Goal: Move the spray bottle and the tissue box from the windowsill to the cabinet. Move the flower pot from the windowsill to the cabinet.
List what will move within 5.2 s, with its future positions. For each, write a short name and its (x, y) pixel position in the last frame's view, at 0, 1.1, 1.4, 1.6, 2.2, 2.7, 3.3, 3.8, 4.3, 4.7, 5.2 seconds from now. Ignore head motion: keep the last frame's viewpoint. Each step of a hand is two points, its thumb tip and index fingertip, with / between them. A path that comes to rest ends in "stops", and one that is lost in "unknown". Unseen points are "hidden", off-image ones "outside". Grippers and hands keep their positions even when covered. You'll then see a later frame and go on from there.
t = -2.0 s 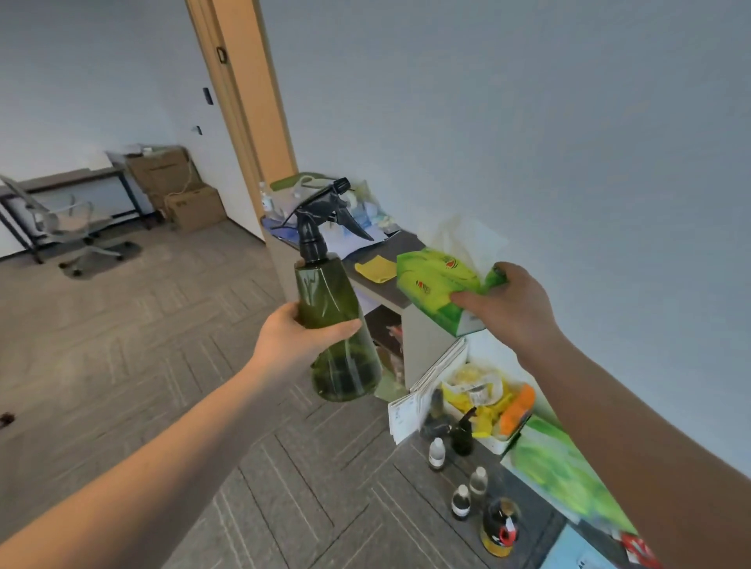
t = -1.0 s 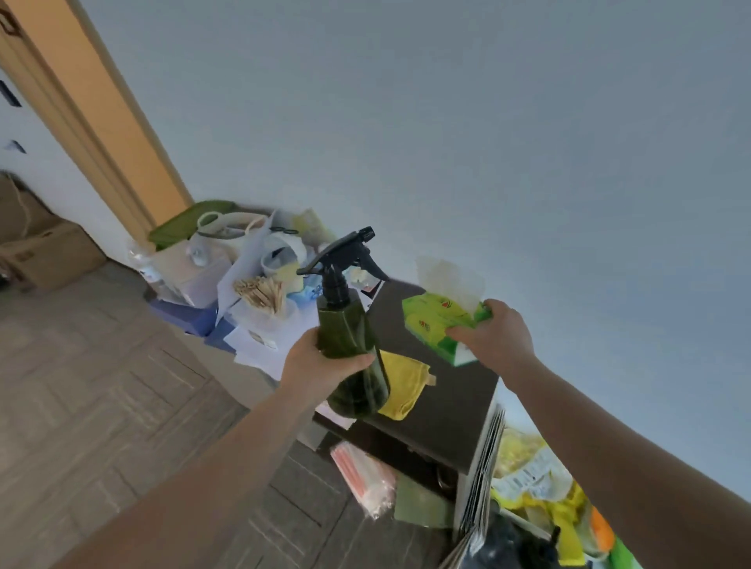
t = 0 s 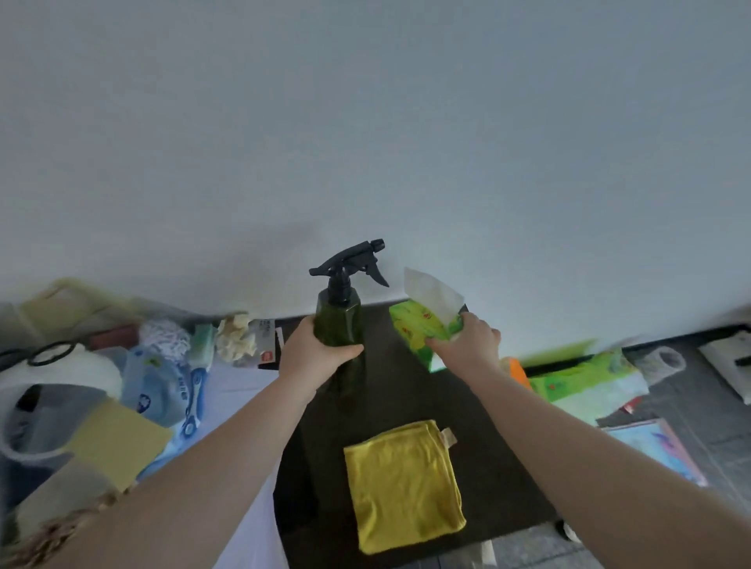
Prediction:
green spray bottle with black trigger: (339, 317) (333, 303) (335, 304) (335, 304) hidden hidden hidden hidden hidden hidden hidden
green tissue pack: (427, 330) (414, 318) (410, 319) (410, 319) (410, 319) hidden hidden hidden hidden hidden hidden
left hand: (365, 345)/(330, 321) (349, 335)/(310, 315) (361, 360)/(349, 374) (422, 380)/(404, 379) outside outside unknown
right hand: (429, 335)/(457, 323) (410, 346)/(431, 344) (440, 348)/(450, 344) (507, 366)/(509, 361) outside unknown

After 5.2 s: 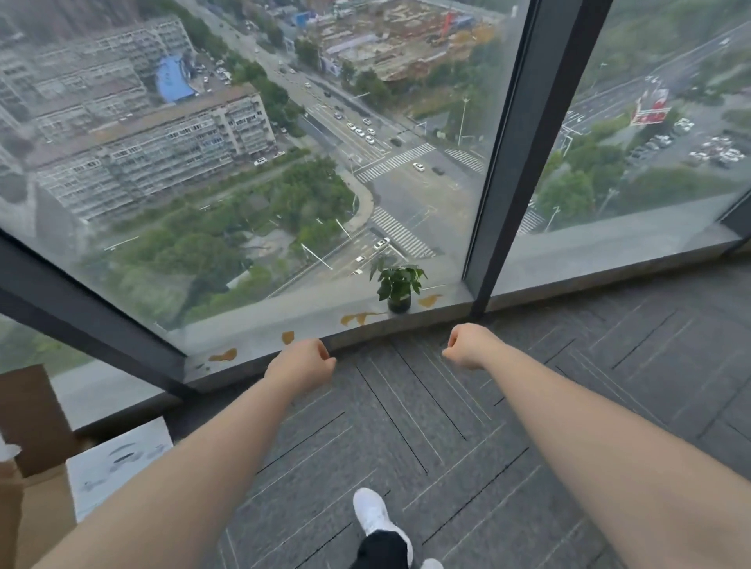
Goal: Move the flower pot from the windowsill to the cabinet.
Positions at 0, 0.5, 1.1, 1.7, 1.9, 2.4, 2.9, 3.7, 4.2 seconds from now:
leafy plant in dark flower pot: (399, 291) (399, 291) (399, 291) (399, 291) (399, 290) (398, 287) (379, 239) outside hidden
left hand: (332, 355)/(326, 361) (351, 295)/(347, 301) (383, 319)/(373, 313) (395, 312)/(378, 303) (400, 310)/(388, 300) (398, 305)/(394, 301) (382, 263)/(376, 257) (225, 83)/(201, 61) outside
right hand: (446, 349)/(452, 348) (442, 294)/(445, 295) (434, 309)/(434, 310) (409, 309)/(417, 293) (405, 306)/(410, 287) (405, 302)/(404, 287) (388, 258)/(391, 241) (239, 64)/(241, 38) outside

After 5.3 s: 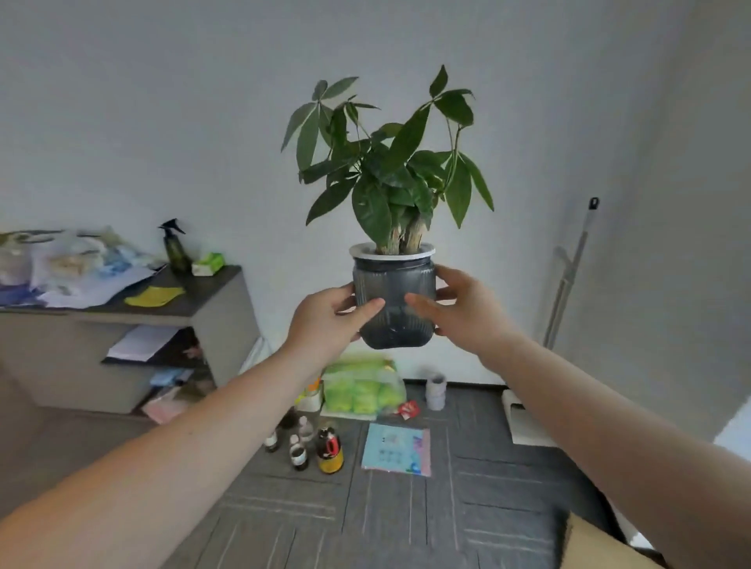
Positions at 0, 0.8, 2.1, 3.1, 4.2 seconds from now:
leafy plant in dark flower pot: (393, 241) (167, 209) (143, 223) (168, 251) (165, 258)
left hand: (383, 298)/(383, 285) (168, 243)/(166, 235) (139, 242)/(140, 240) (153, 268)/(160, 262) (146, 288)/(155, 283)
right hand: (406, 293)/(412, 265) (180, 234)/(189, 226) (145, 236)/(154, 236) (162, 269)/(174, 263) (163, 291)/(181, 285)

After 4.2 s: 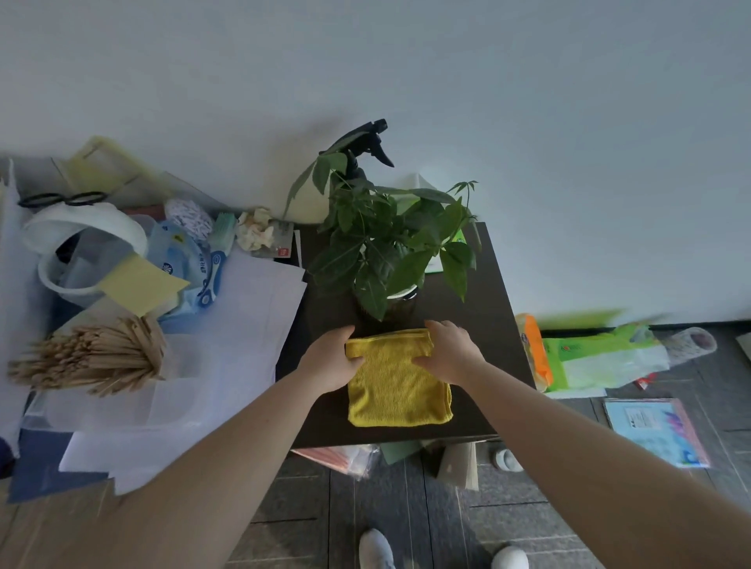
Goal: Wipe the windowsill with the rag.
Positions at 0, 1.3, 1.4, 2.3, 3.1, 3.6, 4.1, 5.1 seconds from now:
yellow rag: (397, 378) outside outside hidden hidden hidden hidden hidden
left hand: (364, 356)/(353, 322) outside outside unknown
right hand: (413, 358)/(427, 320) outside outside unknown

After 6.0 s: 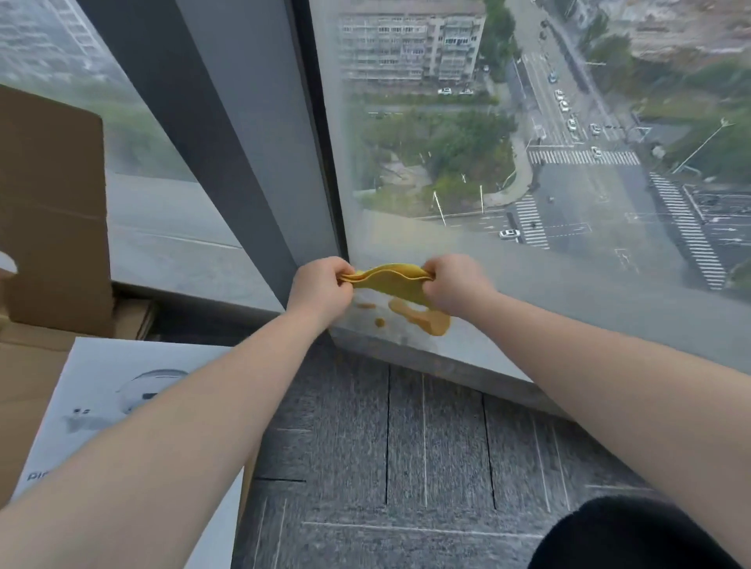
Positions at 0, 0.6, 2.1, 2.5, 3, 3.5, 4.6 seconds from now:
yellow rag: (390, 283) (379, 316) (490, 337) (566, 365) (536, 350) (656, 387) (676, 393)
left hand: (342, 279)/(355, 275) (328, 327)/(334, 327) (428, 348)/(434, 312) (435, 351)/(435, 314) (449, 345)/(447, 314) (572, 384)/(571, 341) (579, 389)/(579, 346)
right hand: (433, 281)/(423, 287) (368, 314)/(372, 301) (452, 355)/(459, 310) (526, 374)/(538, 332) (494, 353)/(511, 313) (616, 386)/(626, 344) (644, 388)/(665, 366)

